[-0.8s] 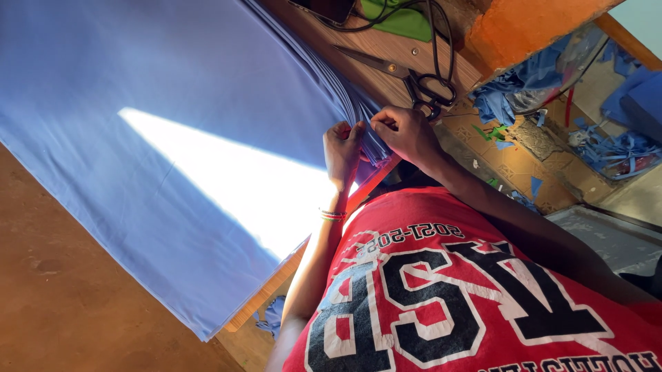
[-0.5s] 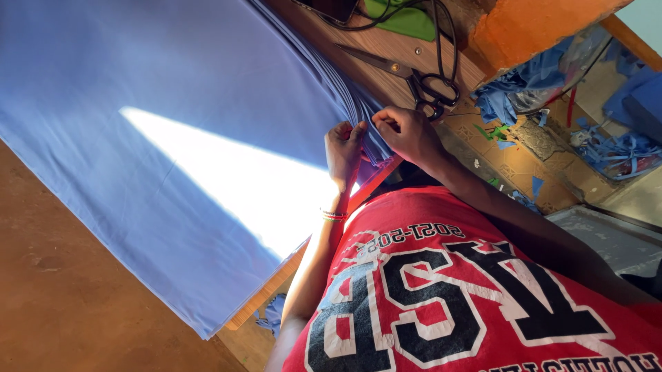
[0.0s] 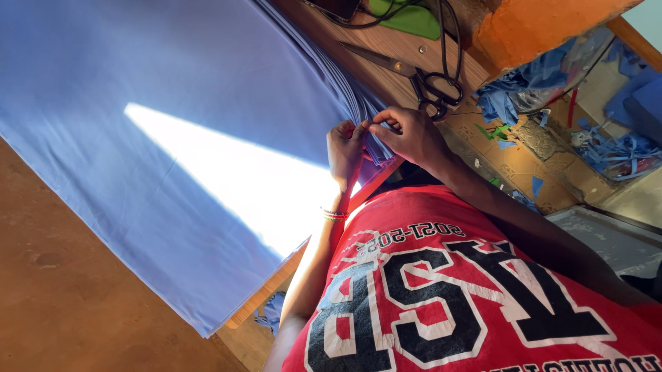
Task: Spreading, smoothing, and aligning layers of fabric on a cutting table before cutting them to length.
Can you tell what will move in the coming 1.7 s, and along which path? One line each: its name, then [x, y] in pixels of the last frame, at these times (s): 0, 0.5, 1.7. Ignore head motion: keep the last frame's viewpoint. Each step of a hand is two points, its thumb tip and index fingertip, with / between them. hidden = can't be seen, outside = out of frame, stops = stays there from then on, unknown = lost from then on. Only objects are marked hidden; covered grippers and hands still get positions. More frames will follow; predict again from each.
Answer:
left hand: [371, 121]/[365, 142] [373, 121]/[368, 142] [376, 121]/[376, 131]

